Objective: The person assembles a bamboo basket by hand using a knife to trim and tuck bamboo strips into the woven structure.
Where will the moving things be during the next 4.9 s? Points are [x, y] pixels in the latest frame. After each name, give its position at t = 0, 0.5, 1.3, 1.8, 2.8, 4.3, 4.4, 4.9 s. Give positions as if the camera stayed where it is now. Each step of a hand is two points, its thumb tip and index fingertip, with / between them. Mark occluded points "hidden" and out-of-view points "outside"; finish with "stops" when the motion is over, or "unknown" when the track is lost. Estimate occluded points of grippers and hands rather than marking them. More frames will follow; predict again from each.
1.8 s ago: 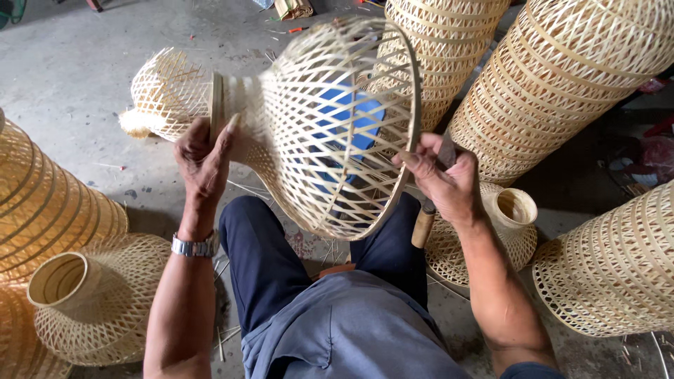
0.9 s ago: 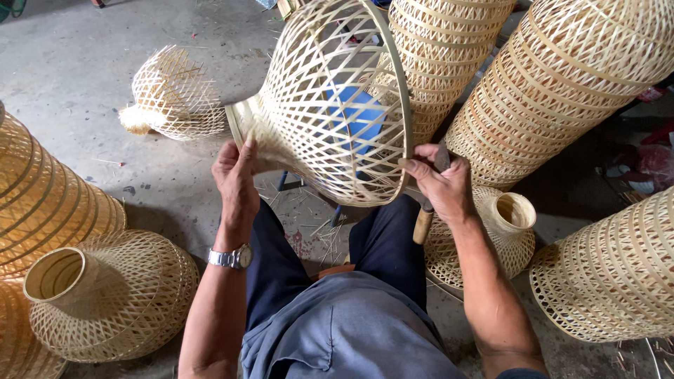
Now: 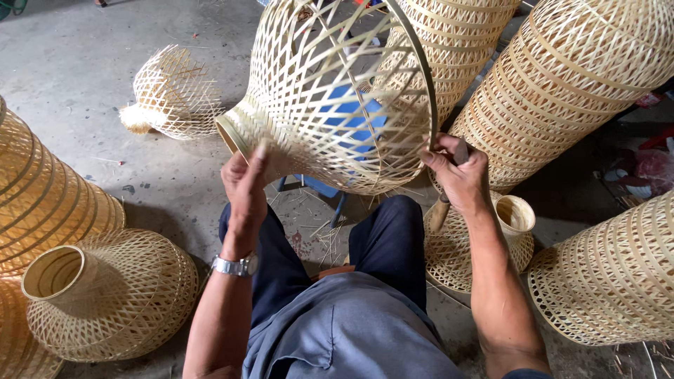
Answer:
woven bamboo basket with rimmed ends: [332, 97] [323, 103] [327, 112] [345, 157] [354, 164] [341, 152] [336, 149] [329, 132]
knife with wooden handle: [448, 191] [453, 192] [450, 179] [421, 216] hidden [415, 261] [414, 256] [444, 195]
left hand: [264, 148]/[268, 141] [260, 151]/[264, 140] [270, 161]/[275, 154] [272, 172]/[278, 168] [278, 177]/[285, 172] [266, 158]/[277, 155] [267, 156]/[275, 157] [268, 162]/[274, 154]
right hand: [425, 155]/[426, 148] [433, 152]/[437, 136] [425, 131]/[432, 111] [456, 159]/[410, 157] [436, 183]/[388, 136] [417, 215]/[404, 210] [418, 222]/[405, 216] [430, 155]/[431, 136]

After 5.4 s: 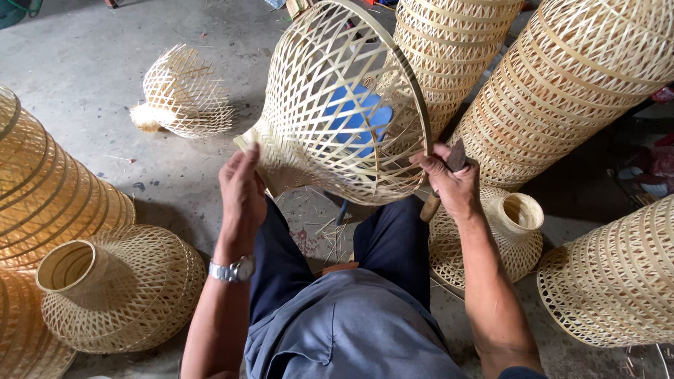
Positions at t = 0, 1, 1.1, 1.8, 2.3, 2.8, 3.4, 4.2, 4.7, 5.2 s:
woven bamboo basket with rimmed ends: [337, 107] [326, 133] [325, 136] [328, 142] [330, 143] [329, 124] [325, 104] [320, 106] [317, 98] [325, 99]
knife with wooden handle: [443, 181] [427, 175] [420, 182] [424, 177] [432, 187] [430, 190] [441, 182] [445, 180] [432, 163] [431, 172]
left hand: [247, 150]/[258, 157] [249, 147]/[255, 142] [251, 144]/[257, 143] [255, 147]/[260, 143] [254, 150]/[260, 145] [248, 151]/[253, 138] [257, 155]/[255, 139] stops
right hand: [425, 160]/[421, 151] [391, 164]/[402, 134] [382, 174]/[387, 143] [373, 176]/[379, 150] [404, 165]/[408, 139] [408, 178]/[414, 141] [418, 160]/[420, 132] [422, 149]/[428, 123] [408, 133]/[403, 120] [414, 150]/[411, 137]

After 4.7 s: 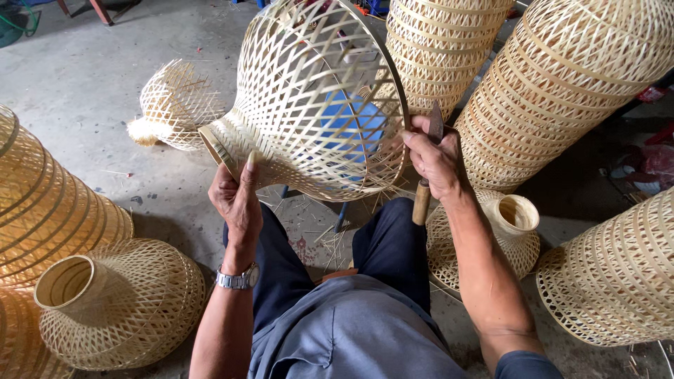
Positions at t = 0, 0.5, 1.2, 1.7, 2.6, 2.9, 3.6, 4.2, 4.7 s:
woven bamboo basket with rimmed ends: [313, 105] [322, 105] [309, 111] [312, 112] [312, 118] [325, 125] stops
knife with wooden handle: [428, 166] [427, 175] [413, 194] [397, 178] [423, 172] [428, 176] [472, 170] [461, 152] [435, 178]
left hand: [251, 162]/[252, 155] [247, 154]/[253, 151] [275, 168]/[274, 185] [296, 188]/[289, 187] [304, 197]/[299, 191] [310, 197]/[303, 195] [292, 193]/[287, 196] [302, 198]/[296, 197] [302, 196]/[293, 205]
right hand: [403, 137]/[398, 125] [410, 154]/[406, 141] [373, 179]/[377, 144] [337, 166]/[342, 117] [347, 165]/[335, 130] [358, 141]/[352, 111] [462, 122]/[472, 101] [373, 165]/[350, 132] [368, 162]/[354, 138]

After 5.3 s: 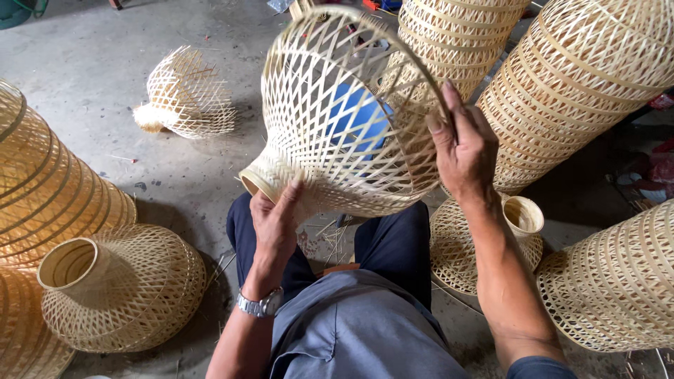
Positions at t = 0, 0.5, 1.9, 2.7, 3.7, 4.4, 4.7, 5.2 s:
woven bamboo basket with rimmed ends: [345, 118] [322, 109] [308, 110] [329, 112] [322, 109] [316, 109] [319, 109] [322, 112]
knife with wooden handle: [458, 147] [400, 184] [395, 195] [396, 193] [400, 202] [396, 204] stops
left hand: [299, 184]/[303, 173] [301, 184]/[302, 173] [321, 192]/[322, 200] [324, 193]/[327, 187] [327, 195]/[329, 194] [326, 195]/[328, 199] [327, 195]/[329, 195] [327, 196]/[331, 201]
right hand: [438, 117]/[449, 85] [366, 166]/[379, 130] [347, 178]/[349, 132] [347, 174]/[345, 137] [340, 185]/[346, 130] [344, 190]/[346, 138] [342, 189]/[345, 135] [335, 189]/[326, 154]

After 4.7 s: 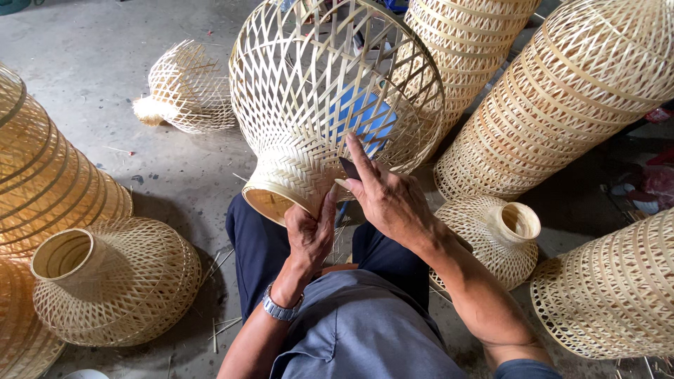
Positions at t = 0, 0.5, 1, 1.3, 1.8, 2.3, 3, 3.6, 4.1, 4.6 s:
woven bamboo basket with rimmed ends: [330, 105] [332, 109] [331, 107] [330, 106] [334, 106] [335, 123] [346, 107] [356, 106] [348, 107] [348, 103]
knife with wooden handle: [402, 203] [403, 207] [370, 208] [374, 208] [373, 205] [426, 187] [464, 177] [401, 212] [385, 207] [391, 206]
left hand: [333, 192]/[335, 192] [333, 193]/[336, 198] [329, 194]/[328, 205] [331, 194]/[332, 200] [337, 194]/[334, 200] [335, 198]/[331, 202] [319, 191]/[321, 187] [317, 178]/[323, 162] [317, 182]/[323, 170] [314, 183]/[319, 171]
right hand: [349, 186]/[355, 133] [341, 186]/[335, 151] [324, 193]/[320, 155] [334, 195]/[340, 143] [329, 187]/[323, 148] [354, 168]/[339, 149] [440, 147]/[441, 148] [357, 189]/[359, 166] [348, 182]/[347, 161] [340, 190]/[348, 156]

